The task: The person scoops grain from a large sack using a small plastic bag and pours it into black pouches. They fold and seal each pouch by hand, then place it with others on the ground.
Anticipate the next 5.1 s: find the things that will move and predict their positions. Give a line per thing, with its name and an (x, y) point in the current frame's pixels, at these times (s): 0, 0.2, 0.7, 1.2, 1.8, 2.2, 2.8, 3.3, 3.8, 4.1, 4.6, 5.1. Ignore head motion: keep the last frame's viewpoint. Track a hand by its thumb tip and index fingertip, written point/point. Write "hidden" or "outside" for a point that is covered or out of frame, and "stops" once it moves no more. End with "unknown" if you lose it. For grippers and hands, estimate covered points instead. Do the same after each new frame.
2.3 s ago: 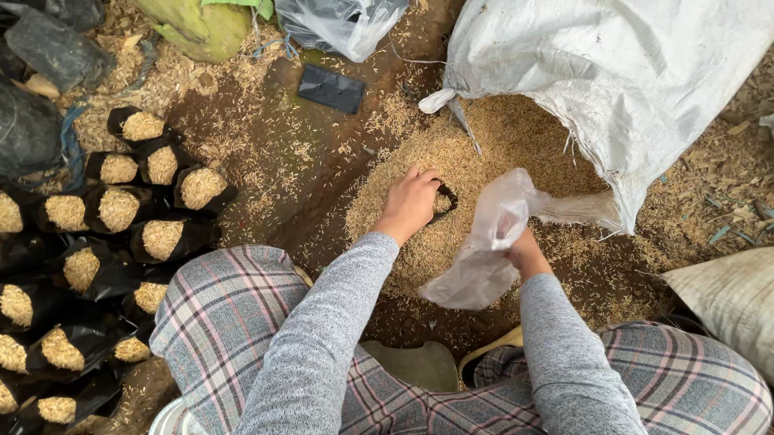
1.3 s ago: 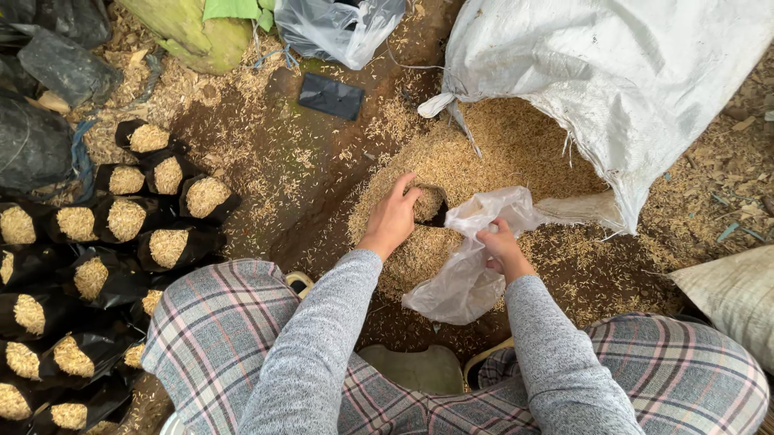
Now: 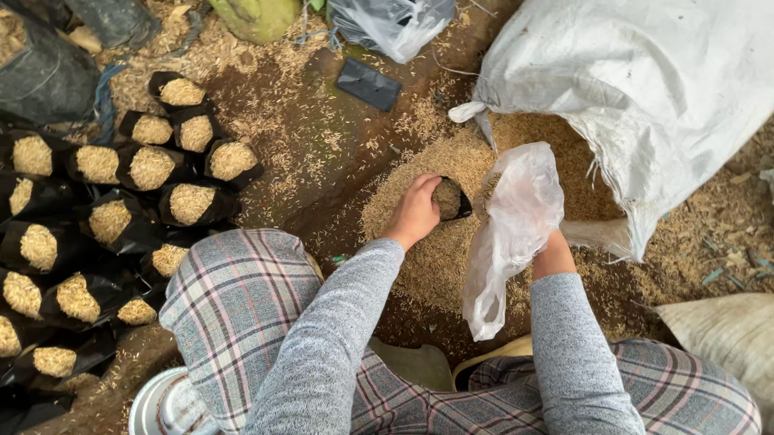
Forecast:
black pouch filled with grain: (449, 199) (448, 199) (447, 197) (449, 200) (486, 198) (494, 214) (541, 175) (541, 159) (532, 135) (523, 124) (524, 124) (529, 138)
small translucent white plastic bag: (513, 230) (503, 223) (488, 220) (515, 237) (517, 275) stops
left hand: (431, 207)/(441, 177) (430, 210)/(441, 178) (435, 208)/(443, 178) (433, 205)/(441, 177) (471, 198)/(484, 163) (483, 217)/(497, 177) (513, 199)/(517, 124) (516, 206)/(504, 128) (503, 183)/(483, 106) (504, 177)/(479, 104) (493, 174)/(485, 81) (487, 174)/(513, 83)
right hand: (514, 183)/(510, 171) (501, 178)/(496, 166) (484, 195)/(480, 184) (523, 224)/(513, 199) (511, 209)/(520, 208) (523, 215)/(528, 208) (608, 156)/(577, 152) (614, 151)/(605, 128) (605, 160)/(609, 144) (533, 182)/(542, 183) (533, 178)/(543, 180) (582, 143)/(569, 152)

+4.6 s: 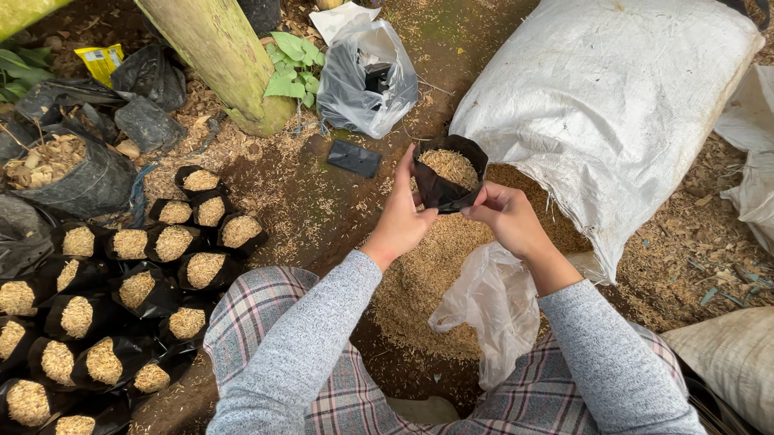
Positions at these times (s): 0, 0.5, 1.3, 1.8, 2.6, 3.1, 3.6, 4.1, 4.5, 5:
black pouch filled with grain: (449, 173) (450, 181) (490, 220) (487, 209) (458, 184) (459, 186) (478, 205) (472, 221) (478, 216) (469, 199)
left hand: (432, 213)/(411, 145) (426, 214)/(424, 144) (448, 222)/(455, 201) (456, 228)/(468, 218) (455, 225)/(436, 177) (454, 224)/(441, 168) (456, 237)/(459, 183) (439, 210)/(460, 219) (439, 219)/(454, 214) (446, 228)/(444, 200)
right hand: (468, 213)/(475, 214) (491, 181)/(485, 189) (514, 183)/(510, 186) (504, 197)/(503, 188) (475, 228)/(484, 227) (480, 224)/(481, 217) (507, 191)/(493, 193) (488, 205)/(480, 205) (501, 209)/(493, 195) (527, 180)/(509, 175)

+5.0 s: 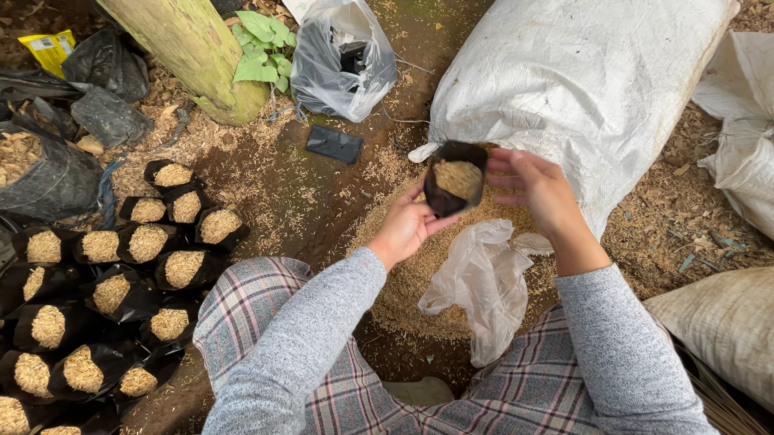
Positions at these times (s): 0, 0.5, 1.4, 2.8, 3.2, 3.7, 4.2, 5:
black pouch filled with grain: (456, 180) (444, 170) (457, 196) (406, 196) (404, 192) (439, 216) (448, 221) (397, 195)
small translucent white plastic bag: (480, 284) (480, 284) (480, 284) (453, 268) (456, 262) (487, 247) (487, 246) (475, 243)
left hand: (433, 211)/(430, 183) (426, 205)/(432, 173) (413, 187)/(428, 189) (370, 176)/(402, 188) (368, 172)/(399, 187) (414, 192)/(424, 204) (434, 197)/(445, 211) (371, 186)/(395, 188)
right hand: (514, 157)/(495, 153) (471, 204)/(475, 198) (490, 184)/(471, 177) (426, 246)/(440, 217) (439, 242)/(443, 224) (491, 222)/(489, 199) (481, 232)/(477, 196) (459, 241)/(449, 213)

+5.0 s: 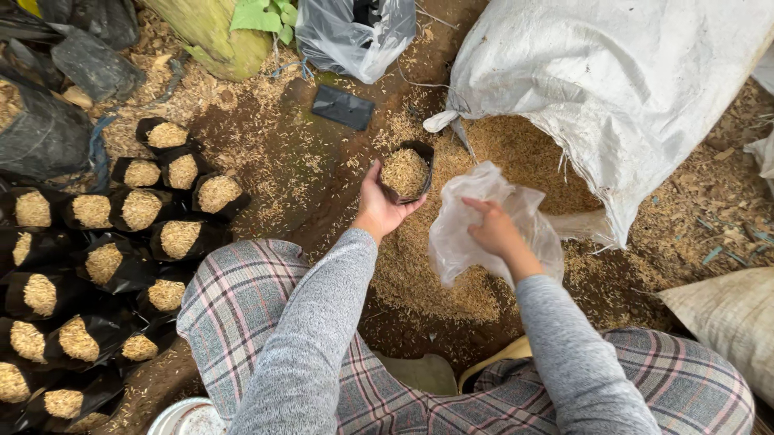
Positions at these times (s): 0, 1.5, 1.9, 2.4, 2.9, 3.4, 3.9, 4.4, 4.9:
black pouch filled with grain: (405, 173) (462, 205) (413, 177) (408, 179) (467, 209) (472, 220) (467, 214) (472, 214) (482, 207)
small translucent white plastic bag: (489, 230) (504, 216) (495, 232) (489, 259) stops
left hand: (377, 161)/(404, 164) (445, 181)/(465, 189) (383, 169)/(406, 167) (371, 178)/(393, 160) (422, 182)/(440, 195) (446, 194)/(474, 206) (439, 196)/(463, 203) (433, 207)/(454, 196) (449, 222)/(455, 197)
right hand: (471, 227)/(462, 195) (496, 214)/(496, 187) (481, 231)/(481, 207) (440, 177)/(438, 180) (491, 186)/(483, 185) (497, 205)/(490, 204) (493, 201)/(488, 193) (493, 201)/(485, 199) (512, 192)/(501, 191)

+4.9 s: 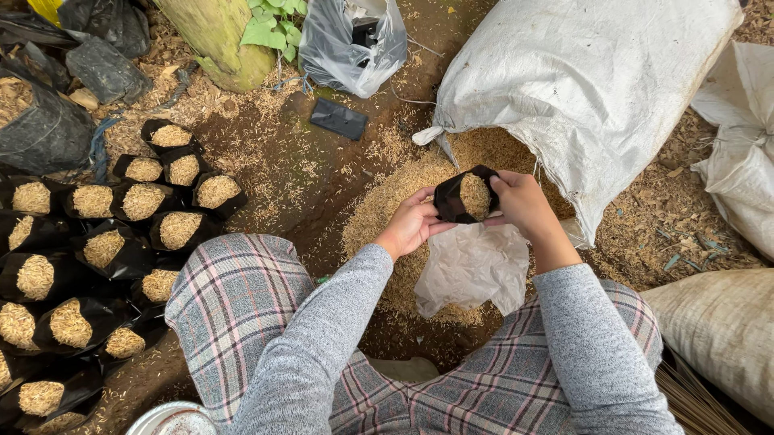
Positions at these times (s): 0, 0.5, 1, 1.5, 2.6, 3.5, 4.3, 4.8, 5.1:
black pouch filled with grain: (467, 196) (459, 178) (452, 177) (463, 198) (317, 176) (214, 128) stops
empty flat black pouch: (337, 118) (337, 118) (337, 118) (337, 118) (337, 118) (337, 118) (337, 118) (337, 103) (338, 107)
left hand: (437, 210)/(442, 190) (438, 207)/(440, 166) (436, 205)/(433, 160) (442, 227)/(447, 162) (296, 154)/(296, 161) (183, 122)/(185, 121) (240, 93)/(247, 87) (359, 104)/(359, 102) (364, 106)/(363, 102)
right hand: (493, 179)/(483, 181) (467, 191)/(476, 180) (485, 172)/(492, 150) (490, 183)/(484, 166) (386, 202)/(389, 186) (428, 201)/(429, 193) (438, 189)/(441, 194) (458, 204)/(460, 193) (473, 217)/(474, 207)

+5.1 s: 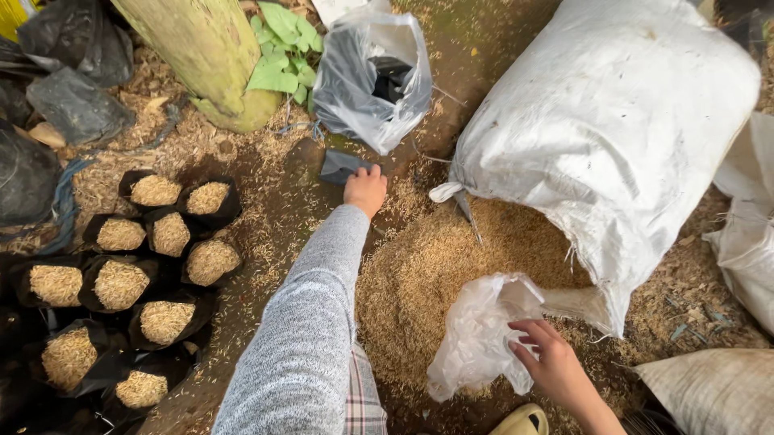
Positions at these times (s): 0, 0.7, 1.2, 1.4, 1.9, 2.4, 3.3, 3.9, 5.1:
empty flat black pouch: (346, 169) (490, 261) (473, 284) (479, 286) (476, 280) (478, 284) (479, 286) (486, 274) (477, 287)
left hand: (381, 184)/(379, 176) (528, 331)/(525, 320) (517, 321)/(509, 324) (518, 322)/(511, 325) (518, 320)/(513, 321) (520, 325)/(513, 322) (517, 338)/(512, 330) (501, 323)/(497, 321) (514, 333)/(507, 324)
right hand: (512, 344)/(511, 327) (526, 324)/(525, 311) (542, 358)/(545, 336) (548, 369)/(547, 340) (547, 356)/(540, 330) (547, 353)/(539, 329) (549, 360)/(540, 331) (554, 331)/(545, 324) (522, 347)/(528, 333)

